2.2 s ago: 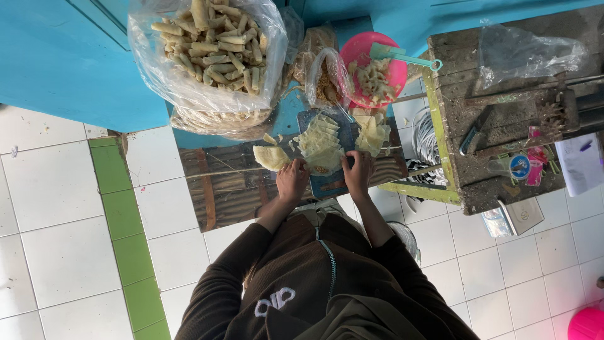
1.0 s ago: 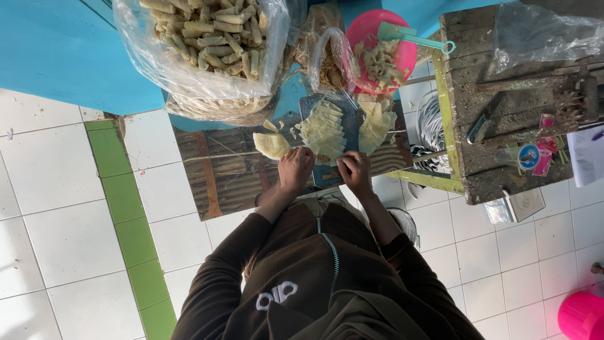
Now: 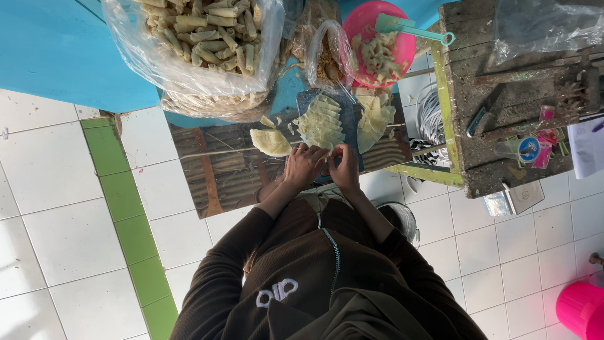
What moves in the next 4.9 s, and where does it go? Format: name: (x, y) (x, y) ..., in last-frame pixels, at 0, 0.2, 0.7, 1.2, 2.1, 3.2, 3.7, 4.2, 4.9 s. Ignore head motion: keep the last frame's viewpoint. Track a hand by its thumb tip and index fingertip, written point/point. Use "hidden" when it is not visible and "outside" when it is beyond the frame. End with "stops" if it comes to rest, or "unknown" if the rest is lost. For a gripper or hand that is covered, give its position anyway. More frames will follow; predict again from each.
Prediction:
pale spring roll wrapper: (327, 153) (323, 155) (323, 153) (325, 152) (323, 151) (324, 147) (349, 128) hidden hidden
left hand: (321, 162)/(327, 151) (312, 164)/(318, 151) (320, 150)/(318, 149) (320, 153)/(320, 150) (322, 152)/(319, 149) (320, 145)/(314, 142) (315, 150)/(309, 147) (319, 147)/(315, 138) (316, 146)/(315, 135)
right hand: (328, 157)/(335, 149) (331, 159)/(329, 154) (326, 158)/(327, 151) (329, 152)/(328, 147) (328, 150)/(327, 146) (329, 152)/(327, 145) (350, 129)/(351, 122) (335, 55)/(337, 47) (344, 81)/(345, 76)

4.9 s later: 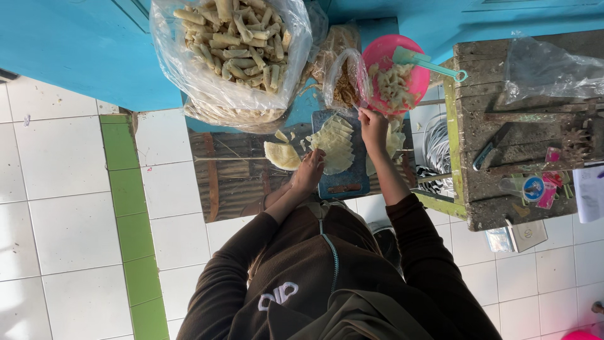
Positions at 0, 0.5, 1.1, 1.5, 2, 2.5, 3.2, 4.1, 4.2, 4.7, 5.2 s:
small metal spoon: (355, 107) (358, 115) (340, 169) (340, 169) (355, 110) stops
left hand: (323, 164)/(324, 153) (325, 169)/(322, 154) (329, 170)/(321, 150) (326, 173)/(320, 151) (319, 169)/(318, 152) (318, 172)/(323, 166) (320, 172)/(326, 167) (322, 173)/(328, 168) (322, 173)/(328, 168) (324, 163)/(325, 159) (324, 164)/(326, 160)
right hand: (358, 104)/(359, 100) (365, 124)/(361, 121) (351, 175)/(350, 169) (352, 174)/(351, 170) (353, 113)/(366, 105) (338, 165)/(347, 163) (336, 164)/(343, 152) (335, 166)/(340, 157) (333, 165)/(339, 156) stops

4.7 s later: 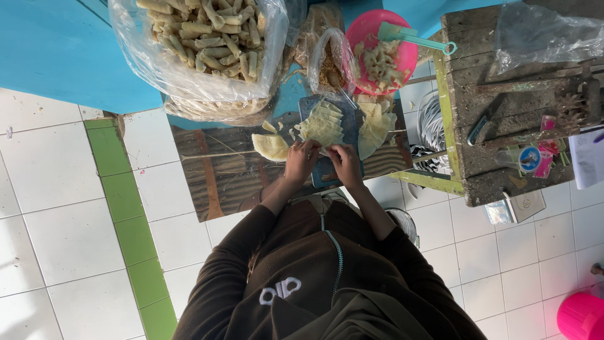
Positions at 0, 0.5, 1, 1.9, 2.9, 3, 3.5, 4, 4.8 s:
pale spring roll wrapper: (323, 149) (323, 145) (321, 148) (322, 144) (323, 144) (332, 138) (247, 15) hidden hidden
left hand: (318, 150)/(317, 146) (317, 151)/(319, 147) (318, 154)/(321, 148) (319, 148)/(318, 145) (320, 147)/(312, 139) (318, 148)/(312, 141) (320, 146)/(316, 139) (319, 146)/(313, 137) (317, 147)/(311, 134)
right hand: (329, 151)/(328, 145) (325, 149)/(328, 144) (328, 150)/(327, 146) (325, 143)/(331, 142) (338, 145)/(332, 136) (343, 139)/(341, 132) (337, 58)/(342, 39) (345, 93)/(347, 84) (349, 91)/(347, 90)

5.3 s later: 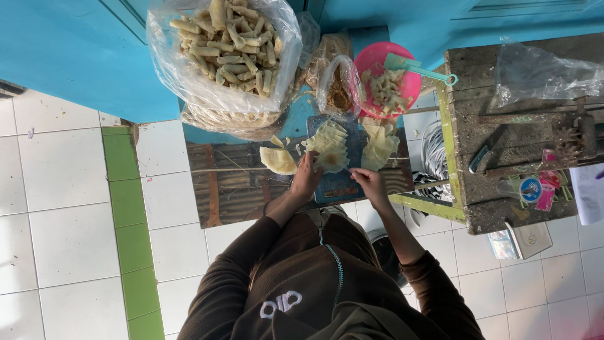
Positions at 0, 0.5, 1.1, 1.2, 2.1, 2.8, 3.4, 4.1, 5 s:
small metal spoon: (341, 165) (344, 165) (352, 105) (348, 115) stops
pale spring roll wrapper: (329, 160) (328, 160) (330, 157) (331, 158) (330, 162) (330, 161) (329, 162) (330, 156) (300, 53)
left hand: (323, 168)/(317, 154) (324, 172)/(318, 154) (321, 165)/(318, 149) (324, 169)/(320, 152) (322, 172)/(327, 167) (327, 162)/(327, 160) (326, 162)/(321, 160) (326, 154)/(321, 150) (328, 157)/(321, 151)
right hand: (353, 172)/(350, 166) (359, 173)/(358, 167) (358, 104)/(363, 97) (352, 114)/(364, 105) (334, 163)/(337, 156) (335, 161)/(335, 157) (332, 161)/(335, 158) (333, 161)/(332, 154) (329, 72)/(325, 61)

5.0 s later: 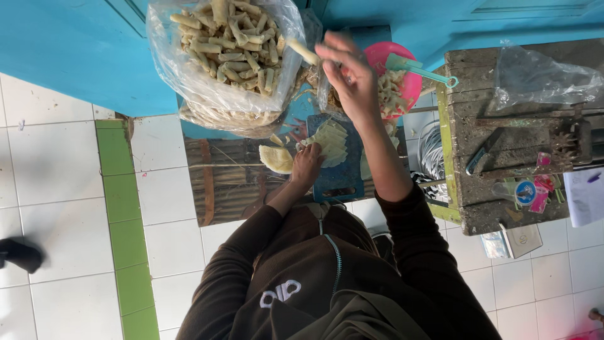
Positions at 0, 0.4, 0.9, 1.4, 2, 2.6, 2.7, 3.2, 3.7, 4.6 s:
small metal spoon: (346, 110) (346, 108) (348, 107) (349, 109) (340, 161) (357, 124) (354, 105) (348, 114) stops
left hand: (326, 155)/(320, 149) (323, 158)/(320, 147) (322, 160)/(319, 150) (320, 162)/(318, 150) (326, 166)/(318, 148) (322, 162)/(316, 149) (321, 163)/(316, 149) (318, 168)/(322, 162) (322, 163)/(323, 161) (322, 161)/(322, 156)
right hand: (330, 71)/(327, 60) (346, 113)/(353, 104) (354, 111)/(354, 106) (357, 114)/(356, 109) (354, 167)/(351, 161) (366, 130)/(365, 126) (363, 110)/(360, 108) (337, 158)/(345, 157) (331, 161)/(332, 155) (330, 160)/(332, 155)

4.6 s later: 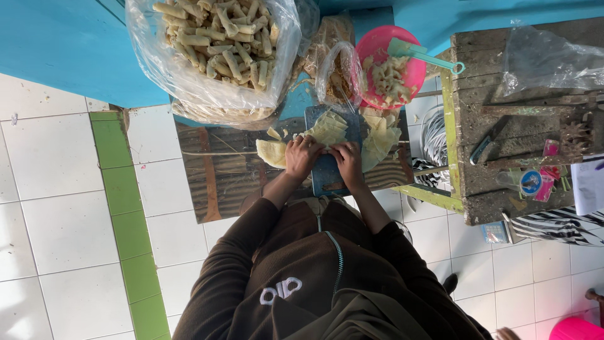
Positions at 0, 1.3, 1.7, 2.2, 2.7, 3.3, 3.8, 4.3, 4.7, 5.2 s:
small metal spoon: (348, 103) (348, 103) (348, 103) (347, 101) (345, 100) (346, 89) (347, 95) (349, 94) (349, 109) (336, 144)
pale spring roll wrapper: (326, 148) (329, 141) (333, 138) (290, 45) hidden hidden hidden hidden hidden hidden
left hand: (322, 151)/(322, 146) (325, 139)/(323, 136) (321, 143)/(312, 138) (325, 141)/(322, 133) (318, 145)/(314, 132) stops
right hand: (331, 150)/(332, 145) (335, 140)/(335, 136) (341, 138)/(339, 130) (351, 62)/(355, 42) (346, 104)/(350, 94) (363, 98)/(359, 90) (353, 102)/(354, 93) (355, 91)/(356, 90) (360, 113)/(358, 114) (351, 150)/(351, 144)

